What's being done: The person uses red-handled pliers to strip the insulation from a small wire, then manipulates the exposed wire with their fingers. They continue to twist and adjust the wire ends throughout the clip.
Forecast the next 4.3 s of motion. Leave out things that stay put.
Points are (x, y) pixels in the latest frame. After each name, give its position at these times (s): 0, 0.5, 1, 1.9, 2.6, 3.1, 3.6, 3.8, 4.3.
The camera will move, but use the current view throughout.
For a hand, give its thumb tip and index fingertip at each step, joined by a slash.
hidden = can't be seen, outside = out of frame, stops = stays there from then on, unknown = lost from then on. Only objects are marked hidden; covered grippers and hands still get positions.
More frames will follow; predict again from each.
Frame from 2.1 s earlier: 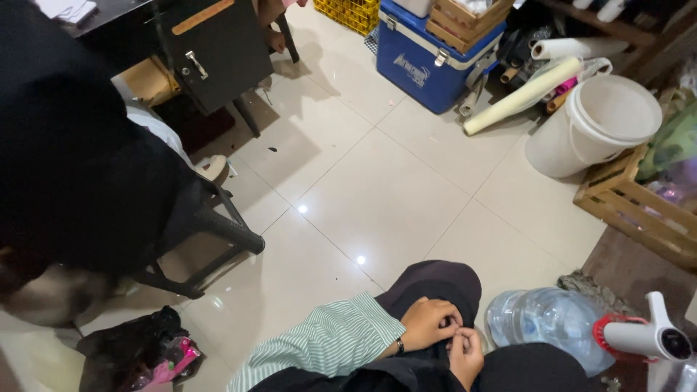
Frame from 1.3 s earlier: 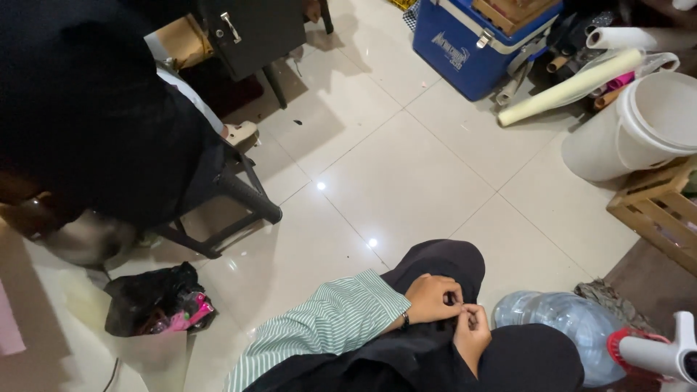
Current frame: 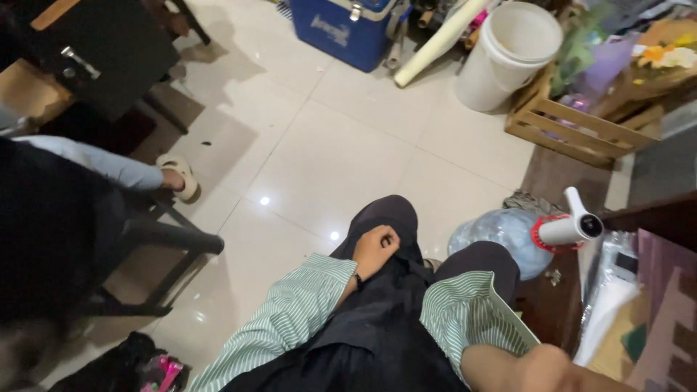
small thin wire piece: hidden (497, 179) (511, 215) (506, 231) (508, 241) (515, 243) (521, 242) (521, 245) (514, 243)
left hand: (396, 244)/(398, 242) (486, 176)/(487, 179) (503, 212)/(505, 215) (505, 230)/(504, 234) (506, 239)/(504, 241) (512, 239)/(505, 243) (514, 236)/(513, 236) (517, 242)/(510, 239) (510, 238)/(504, 240)
right hand: (575, 377)/(585, 351) (513, 205)/(514, 190) (519, 222)/(519, 220) (511, 238)/(513, 229) (509, 244)/(515, 241) (523, 242)/(523, 243) (526, 244)/(532, 245) (527, 246)/(531, 248) (516, 247)/(521, 246)

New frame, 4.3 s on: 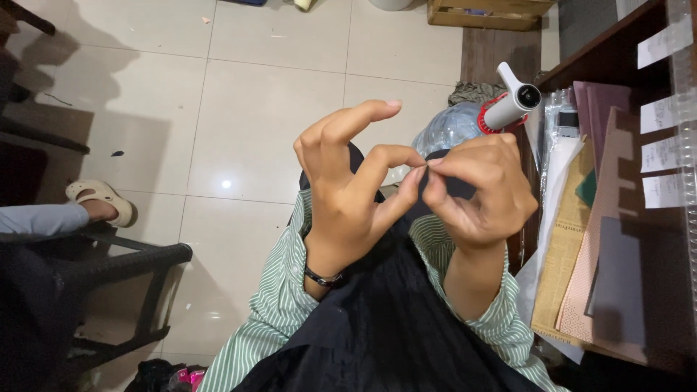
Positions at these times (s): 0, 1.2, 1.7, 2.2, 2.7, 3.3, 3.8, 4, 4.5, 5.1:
small thin wire piece: (427, 163) (408, 164) (388, 170) (389, 190) (390, 209) (378, 199) (388, 215) (390, 208) (397, 212) (404, 211)
left hand: (419, 161)/(417, 164) (405, 172)/(401, 161) (379, 172)/(372, 172) (391, 229)/(384, 235) (387, 210)/(388, 210) (371, 204)/(375, 204) (377, 217)/(375, 215) (378, 211)/(378, 208) (391, 211)/(390, 215) (396, 209)/(398, 216)
right hand: (429, 168)/(437, 163) (415, 157)/(417, 168) (396, 166)/(398, 173) (400, 226)/(402, 233) (396, 215)/(393, 213) (387, 217)/(378, 197) (401, 206)/(385, 205) (399, 204)/(397, 200) (397, 212)/(404, 206) (408, 215)/(411, 205)

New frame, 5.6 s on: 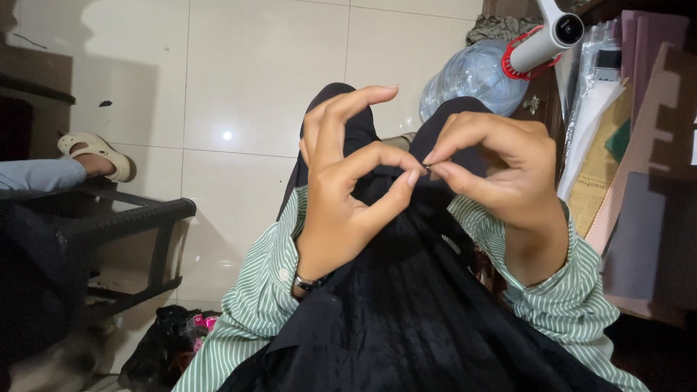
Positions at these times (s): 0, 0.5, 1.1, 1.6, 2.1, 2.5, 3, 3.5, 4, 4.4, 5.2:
small thin wire piece: (426, 168) (424, 164) (418, 163) (425, 161) (422, 158) (419, 144) (375, 133) (346, 131) (319, 140) (349, 139) (396, 152)
left hand: (416, 168)/(417, 175) (418, 163)/(416, 169) (415, 164)/(411, 173) (420, 163)/(419, 168) (419, 161)/(417, 166) (412, 150)/(410, 146) (372, 141)/(371, 142) (341, 135)/(342, 142) (314, 143)/(312, 150) (342, 141)/(338, 150) (398, 162)/(391, 145)
right hand: (430, 164)/(431, 159) (424, 164)/(430, 157) (419, 156)/(425, 152) (426, 156)/(431, 148) (424, 156)/(429, 149) (432, 139)/(429, 136) (388, 127)/(386, 129) (353, 131)/(352, 126) (328, 133)/(322, 136) (358, 132)/(350, 135) (406, 144)/(404, 148)

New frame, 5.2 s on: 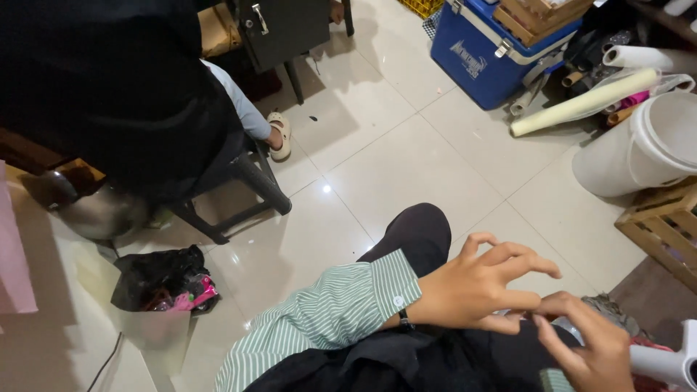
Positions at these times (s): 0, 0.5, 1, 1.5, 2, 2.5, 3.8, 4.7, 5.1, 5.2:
small thin wire piece: (529, 314) (602, 300) (653, 322) (662, 335) (655, 329) (640, 334) outside outside outside outside
left hand: (527, 321)/(537, 305) (592, 295)/(594, 300) (648, 313)/(646, 323) (654, 333)/(646, 340) (650, 318)/(651, 321) (635, 339)/(638, 323) outside outside outside outside
right hand: (539, 316)/(535, 317) (660, 315)/(667, 314) (669, 331)/(657, 317) (689, 338)/(671, 338) (676, 336)/(655, 333) (642, 335)/(640, 335) outside outside outside outside

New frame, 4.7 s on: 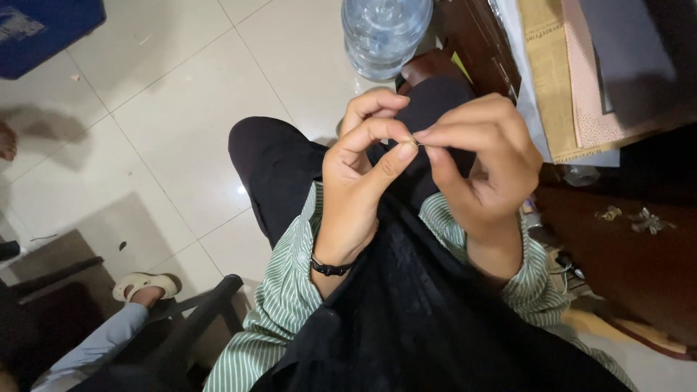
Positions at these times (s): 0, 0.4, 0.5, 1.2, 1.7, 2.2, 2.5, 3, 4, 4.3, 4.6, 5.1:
small thin wire piece: (417, 142) (420, 152) (413, 149) (402, 130) (395, 131) (389, 131) (385, 133) (388, 128) (398, 137) (401, 150) (400, 163) (395, 163)
left hand: (413, 143)/(412, 144) (415, 147)/(412, 148) (406, 144)/(406, 143) (391, 131)/(400, 129) (391, 131)/(387, 132) (385, 128)/(384, 135) (381, 134)/(383, 127) (382, 131)/(382, 138) (385, 138)/(396, 148) (394, 153)/(401, 161) (398, 164)/(393, 157) (393, 160)/(383, 154)
right hand: (433, 139)/(427, 135) (425, 138)/(419, 148) (419, 134)/(413, 144) (407, 125)/(411, 125) (400, 127)/(403, 129) (394, 125)/(394, 131) (395, 128)/(395, 132) (399, 117)/(395, 129) (401, 128)/(408, 130) (401, 140)/(408, 141) (400, 152)/(406, 153) (400, 159)/(402, 158)

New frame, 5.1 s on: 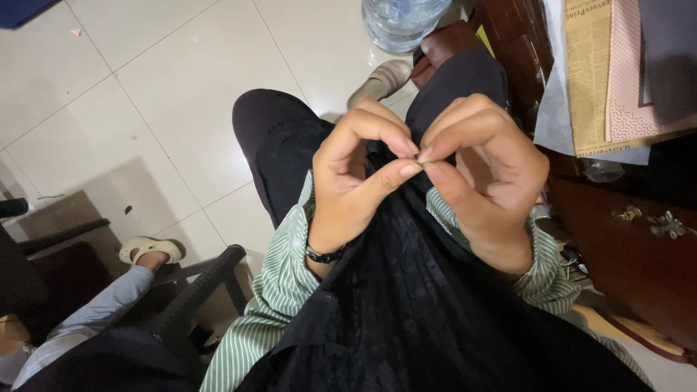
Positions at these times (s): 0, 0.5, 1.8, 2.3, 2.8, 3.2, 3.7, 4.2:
small thin wire piece: (419, 161) (417, 167) (418, 160) (421, 156) (420, 153) (419, 137) (411, 128) (402, 118)
left hand: (418, 158)/(406, 150) (409, 162)/(414, 154) (417, 157)/(411, 158) (411, 147)/(413, 150) (411, 154)/(411, 150) (412, 134)/(410, 136) (409, 122)/(404, 129) (392, 111)/(392, 116)
right hand: (426, 158)/(426, 156) (422, 159)/(423, 156) (412, 159)/(419, 156) (416, 152)/(423, 150) (412, 149)/(422, 143) (427, 132)/(428, 137) (414, 127)/(415, 132) (413, 113)/(415, 120)

